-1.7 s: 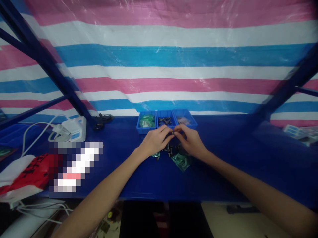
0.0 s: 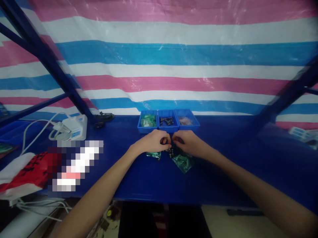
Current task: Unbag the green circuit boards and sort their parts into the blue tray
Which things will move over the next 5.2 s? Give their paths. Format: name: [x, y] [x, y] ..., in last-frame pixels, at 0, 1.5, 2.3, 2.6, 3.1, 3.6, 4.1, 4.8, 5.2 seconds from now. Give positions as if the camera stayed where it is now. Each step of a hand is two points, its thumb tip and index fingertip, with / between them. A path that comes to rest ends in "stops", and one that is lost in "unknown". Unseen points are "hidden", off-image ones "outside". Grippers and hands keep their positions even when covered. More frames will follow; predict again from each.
small black component: [169, 145] [171, 132] [172, 132] [173, 130] [173, 132] [173, 132] [170, 128] hidden hidden
left hand: [170, 146]/[168, 145] [172, 133]/[173, 132] [172, 133]/[176, 131] [171, 131]/[174, 130] [174, 136]/[173, 136] [172, 132]/[170, 136] [169, 131]/[172, 126] [164, 140]/[165, 140] [161, 144]/[164, 143]
right hand: [176, 141]/[173, 143] [174, 133]/[172, 136] [173, 133]/[174, 135] [174, 133]/[173, 135] [174, 132]/[177, 134] [174, 133]/[171, 132] [173, 128]/[171, 128] [172, 141]/[170, 141] [171, 143]/[171, 146]

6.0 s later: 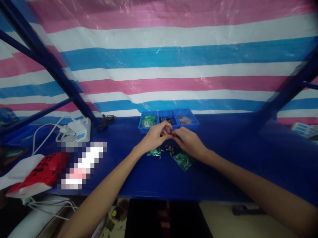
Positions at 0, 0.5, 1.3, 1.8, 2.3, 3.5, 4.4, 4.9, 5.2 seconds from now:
small black component: [172, 134] [172, 134] [172, 133] [172, 133] [173, 132] [170, 118] hidden hidden hidden
small black component: hidden hidden hidden hidden hidden hidden [168, 144] [172, 136] [175, 136]
left hand: [172, 136]/[172, 131] [168, 135]/[171, 133] [171, 134]/[173, 132] [171, 131]/[174, 134] [172, 133]/[174, 132] [166, 132]/[168, 131] [165, 144]/[167, 146] [171, 137]/[172, 136] [176, 138]/[173, 136]
right hand: [173, 137]/[172, 137] [173, 134]/[173, 138] [175, 134]/[173, 134] [173, 136]/[175, 140] [175, 132]/[175, 134] [172, 120]/[171, 120] [174, 147]/[172, 147] [176, 140]/[172, 139] [175, 139]/[174, 139]

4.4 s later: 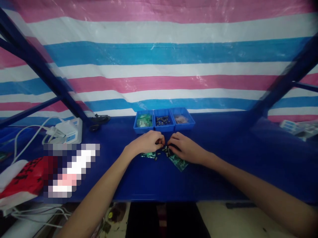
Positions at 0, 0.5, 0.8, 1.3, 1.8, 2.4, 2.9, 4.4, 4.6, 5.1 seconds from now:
small black component: [163, 145] [167, 137] [170, 137] [171, 135] [171, 134] [171, 135] [171, 136] hidden hidden hidden
left hand: [161, 145]/[163, 147] [167, 138]/[168, 136] [172, 139]/[169, 137] [170, 135]/[171, 133] [169, 133]/[173, 133] [170, 136]/[172, 134] [171, 136]/[172, 136] [164, 150]/[163, 146] [162, 150]/[162, 148] [163, 146]/[163, 144]
right hand: [170, 148]/[168, 148] [172, 141]/[168, 140] [171, 140]/[170, 140] [170, 137]/[169, 139] [170, 134]/[171, 141] [171, 135]/[172, 139] [171, 135]/[175, 140] [173, 139]/[171, 139] [170, 144]/[169, 144] [170, 142]/[167, 143]

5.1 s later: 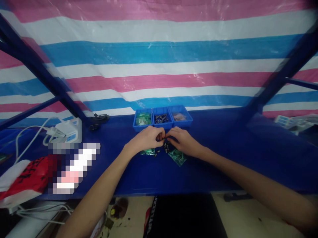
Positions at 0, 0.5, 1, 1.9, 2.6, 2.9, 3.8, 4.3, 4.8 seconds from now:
small black component: [164, 139] [167, 136] [169, 135] [168, 135] [168, 136] [168, 134] [169, 131] [171, 130] [165, 120]
left hand: [162, 143]/[162, 141] [168, 138]/[167, 135] [170, 139]/[167, 136] [167, 135]/[168, 134] [168, 138]/[168, 137] [169, 137]/[167, 138] [167, 133]/[169, 130] [170, 132]/[170, 132] [160, 129]/[158, 128]
right hand: [169, 139]/[166, 140] [169, 136]/[166, 137] [170, 136]/[167, 137] [169, 137]/[169, 138] [169, 136]/[171, 136] [173, 133]/[168, 134] [171, 132]/[171, 138] [172, 133]/[170, 132] [167, 123]/[164, 123]

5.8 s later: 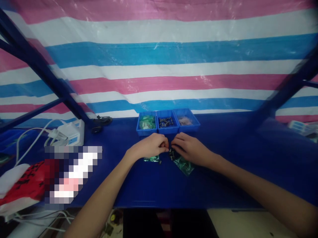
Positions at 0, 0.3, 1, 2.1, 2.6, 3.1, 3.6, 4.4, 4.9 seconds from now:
small black component: [168, 149] [170, 139] [176, 139] [176, 136] [176, 136] [175, 137] [174, 138] hidden hidden
left hand: [167, 149]/[166, 150] [168, 138]/[170, 140] [179, 143]/[174, 137] [176, 140]/[174, 137] [176, 137]/[173, 139] [175, 135]/[170, 143] [177, 142]/[170, 142] [168, 160]/[165, 152] [165, 164]/[163, 162]
right hand: [173, 147]/[172, 147] [173, 145]/[172, 143] [174, 138]/[177, 146] [176, 136]/[176, 134] [176, 137]/[174, 137] [175, 138]/[175, 139] [179, 139]/[173, 138] [177, 132]/[173, 132] [172, 148]/[171, 150]

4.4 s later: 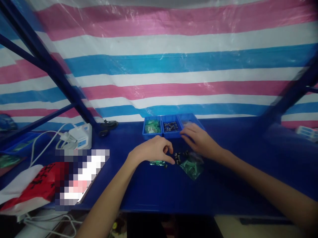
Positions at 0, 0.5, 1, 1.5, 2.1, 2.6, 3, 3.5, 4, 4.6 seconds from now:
small black component: [166, 166] [170, 165] [169, 160] [180, 145] [180, 141] [180, 141] [182, 141] [182, 142] [180, 140] [177, 141]
left hand: [175, 163]/[171, 155] [172, 168]/[170, 165] [170, 162]/[170, 158] [180, 148]/[179, 144] [179, 142]/[179, 140] [178, 142]/[179, 139] [182, 145]/[178, 144] [183, 143]/[178, 146] [179, 142]/[180, 139] [177, 143]/[174, 142]
right hand: [183, 136]/[178, 135] [179, 151]/[178, 153] [180, 150]/[178, 152] [181, 144]/[179, 148] [181, 141]/[182, 145] [181, 142]/[182, 147] [182, 139]/[182, 142] [181, 143]/[180, 146] [181, 142]/[182, 146] [179, 141]/[177, 141]

